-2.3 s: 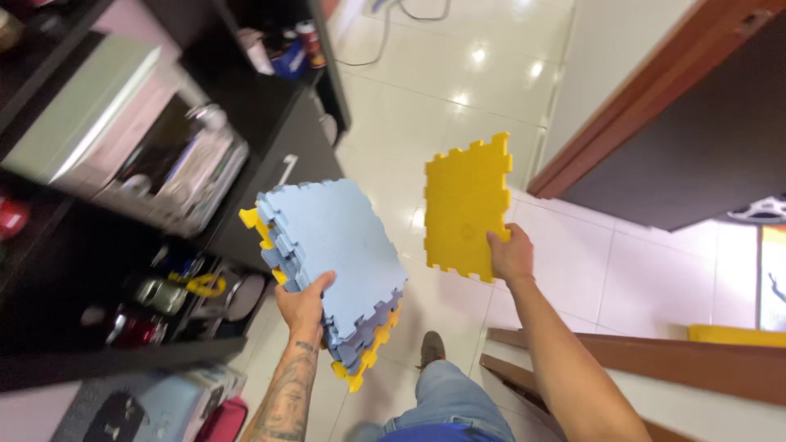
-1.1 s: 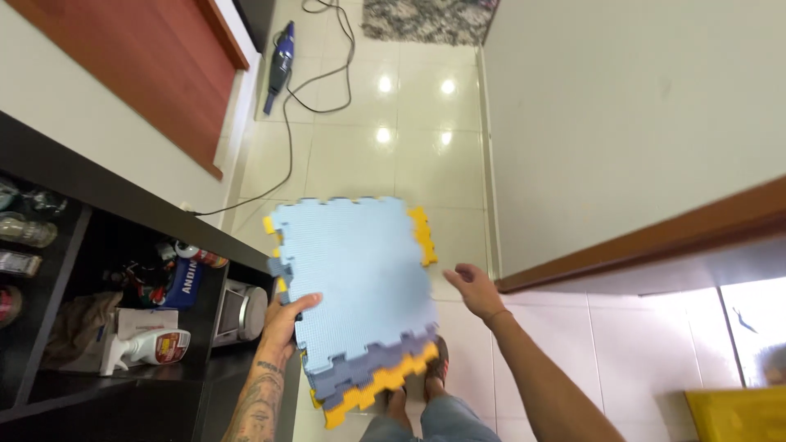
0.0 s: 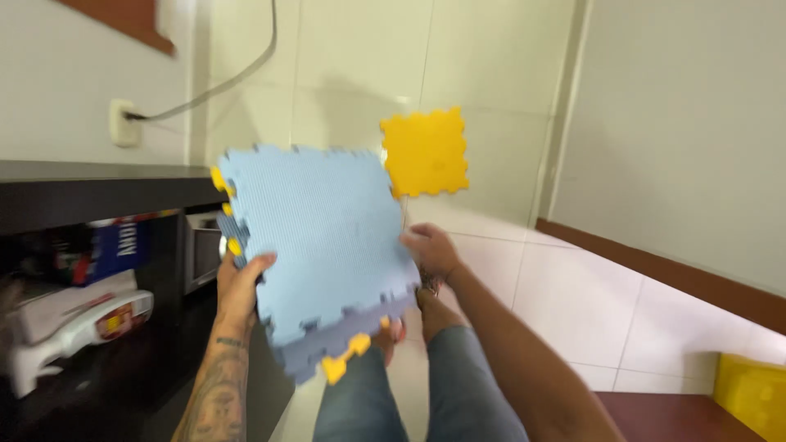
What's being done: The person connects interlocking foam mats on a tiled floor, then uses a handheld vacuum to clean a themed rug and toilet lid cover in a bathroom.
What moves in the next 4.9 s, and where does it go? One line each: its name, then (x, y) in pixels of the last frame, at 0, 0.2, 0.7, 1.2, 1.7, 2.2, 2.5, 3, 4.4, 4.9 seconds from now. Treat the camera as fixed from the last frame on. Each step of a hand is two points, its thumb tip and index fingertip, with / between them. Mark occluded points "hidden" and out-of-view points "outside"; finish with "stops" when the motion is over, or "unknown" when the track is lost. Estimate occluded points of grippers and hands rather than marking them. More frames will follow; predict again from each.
stack of foam mats: (322, 252) (350, 160) (366, 126) (386, 107) (399, 100) (325, 89) (337, 128) (353, 116) (361, 118) (351, 119)
yellow foam mat with a smudge: (425, 152) (425, 152) (435, 100) (458, 94) (470, 92) (455, 108) (449, 116) (456, 104) (457, 108) (453, 113)
left hand: (270, 265)/(261, 247) (341, 179)/(315, 167) (342, 125)/(325, 123) (371, 109)/(333, 102) (382, 106)/(355, 106) (322, 100)/(287, 90) (332, 136)/(290, 134) (354, 132)/(317, 125) (361, 131)/(329, 124) (349, 132)/(314, 127)
right hand: (403, 242)/(415, 231) (451, 164)/(456, 160) (468, 107)/(478, 92) (480, 97)/(481, 100) (495, 95)/(493, 97) (485, 109)/(482, 111) (475, 121)/(480, 124) (428, 129)/(419, 110) (442, 148)/(428, 123) (461, 99)/(482, 83)

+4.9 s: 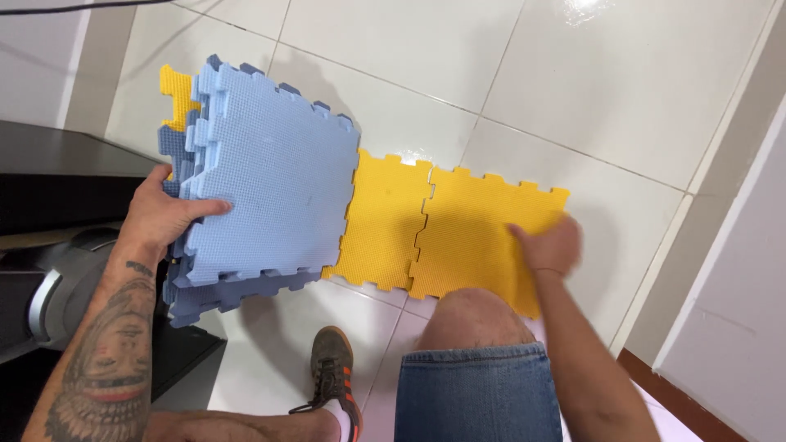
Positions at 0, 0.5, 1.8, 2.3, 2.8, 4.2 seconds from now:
stack of foam mats: (264, 187) (266, 188) (227, 190) (287, 143) (347, 178) (216, 78)
yellow foam mat with a smudge: (489, 241) (489, 244) (493, 241) (559, 172) (557, 162) (557, 162)
yellow foam mat: (378, 221) (378, 221) (372, 205) (432, 126) (427, 111) (427, 111)
left hand: (226, 209)/(189, 174) (234, 212)/(200, 171) (191, 219)/(149, 186) (243, 167)/(210, 133) (268, 194)/(262, 165) (198, 123)/(177, 134)
right hand: (506, 228)/(555, 218) (506, 235)/(564, 250) (390, 291)/(380, 250) (439, 213)/(446, 169) (463, 164)/(437, 175) (447, 260)/(448, 257)

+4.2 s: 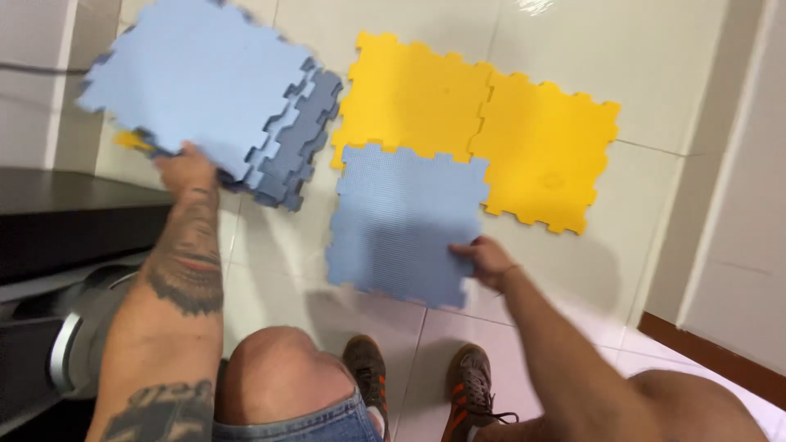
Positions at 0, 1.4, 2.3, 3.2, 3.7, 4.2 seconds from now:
stack of foam mats: (209, 98) (230, 97) stops
light blue foam mat: (407, 225) (373, 242) (397, 232) (395, 240) stops
light blue foam mat: (196, 83) (223, 75) (223, 75) (223, 75) (219, 72) (228, 65)
left hand: (195, 144)/(174, 158) (374, 227)/(376, 186) (404, 226)/(390, 196) (345, 237)/(322, 218) (244, 139)/(209, 162) (270, 137)/(241, 155)
right hand: (454, 245)/(454, 243) (411, 255)/(414, 210) (484, 186)/(479, 174) (490, 148)/(487, 123) (432, 188)/(424, 157) (442, 215)/(436, 186)

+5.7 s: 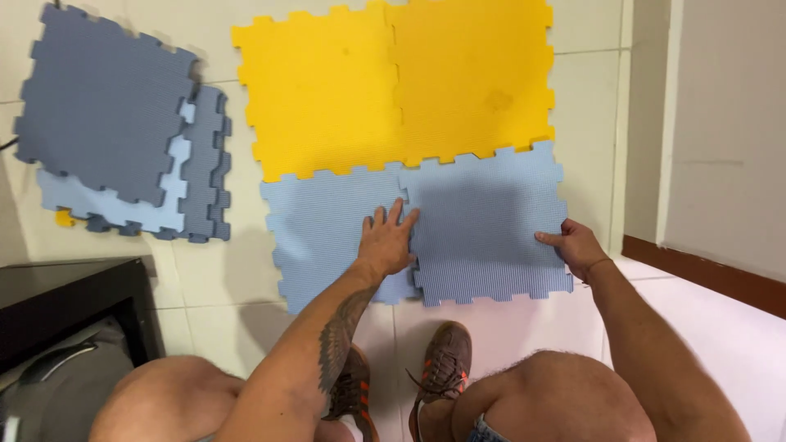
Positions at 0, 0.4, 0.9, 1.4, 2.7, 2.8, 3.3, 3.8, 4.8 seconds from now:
light blue foam mat: (338, 238) (338, 238) (338, 238) (338, 238) (332, 141) (326, 147) (321, 134) stops
light blue foam mat: (486, 226) (485, 224) (481, 223) (480, 224) (480, 131) (474, 133) (470, 121) stops
dark blue-gray foam mat: (106, 106) (106, 106) (106, 106) (106, 106) (106, 106) (106, 106) (106, 106) (109, 100) (340, 272)
left hand: (413, 263)/(417, 211) (408, 245)/(421, 207) (402, 231)/(414, 196) (407, 251)/(417, 210) (350, 214)/(344, 174) (335, 220)/(316, 180) (261, 245)/(252, 223) (161, 155)/(132, 185) (284, 317)/(276, 303)
right hand: (538, 234)/(539, 230) (514, 238)/(562, 225) (455, 223)/(449, 179) (458, 216)/(471, 161) (427, 223)/(400, 178) (422, 211)/(400, 176) (398, 250)/(375, 192) (406, 245)/(375, 187) (394, 261)/(403, 245)

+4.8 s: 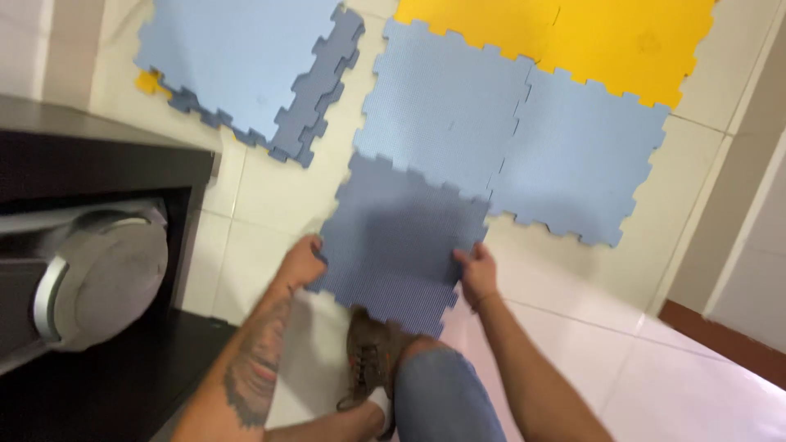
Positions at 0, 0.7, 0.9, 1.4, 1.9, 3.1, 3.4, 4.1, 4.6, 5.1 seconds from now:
dark blue-gray foam mat: (399, 243) (406, 246) (405, 244) (402, 240) (414, 229) (407, 233) stops
dark blue-gray foam mat: (317, 86) (317, 86) (317, 86) (317, 86) (317, 86) (326, 83) (342, 109) (537, 277) stops
light blue foam mat: (233, 52) (233, 52) (233, 52) (233, 52) (233, 52) (233, 52) (270, 47) (327, 79) stops
left hand: (325, 268)/(321, 252) (406, 240)/(404, 192) (406, 237)/(405, 190) (389, 234)/(360, 193) (373, 210)/(336, 200) (305, 122)/(284, 135) (329, 161)/(320, 152) (469, 299)/(459, 261) (480, 300)/(495, 255) (487, 298)/(496, 249)
right hand: (455, 251)/(462, 239) (447, 253)/(466, 249) (451, 248)/(469, 245) (445, 235)/(460, 204) (482, 206)/(507, 175) (415, 245)/(421, 179) (415, 235)/(422, 180) (580, 299)/(582, 282) (576, 294)/(600, 291) (495, 246)/(511, 212)

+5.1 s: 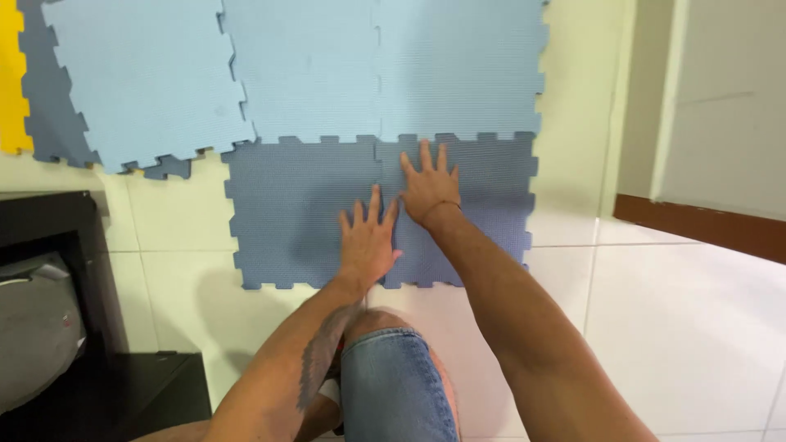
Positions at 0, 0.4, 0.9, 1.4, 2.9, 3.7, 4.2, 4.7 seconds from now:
dark blue-gray foam mat: (457, 211) (453, 209) (454, 214) outside stops
light blue foam mat: (150, 76) (150, 76) (150, 76) (150, 76) (139, 12) (244, 125) (339, 177) (334, 173)
left hand: (403, 252)/(393, 198) (386, 256)/(395, 202) (388, 225)/(390, 169) (362, 277)/(369, 228) (181, 91)/(114, 96) (222, 221)/(201, 198) (296, 204)/(268, 165) (325, 188)/(307, 127)
right hand: (399, 194)/(404, 153) (426, 222)/(455, 142) (454, 242)/(495, 172) (409, 274)/(410, 227) (331, 189)/(312, 135) (354, 73)/(357, 71) (391, 181)/(423, 151) (334, 179)/(327, 123)

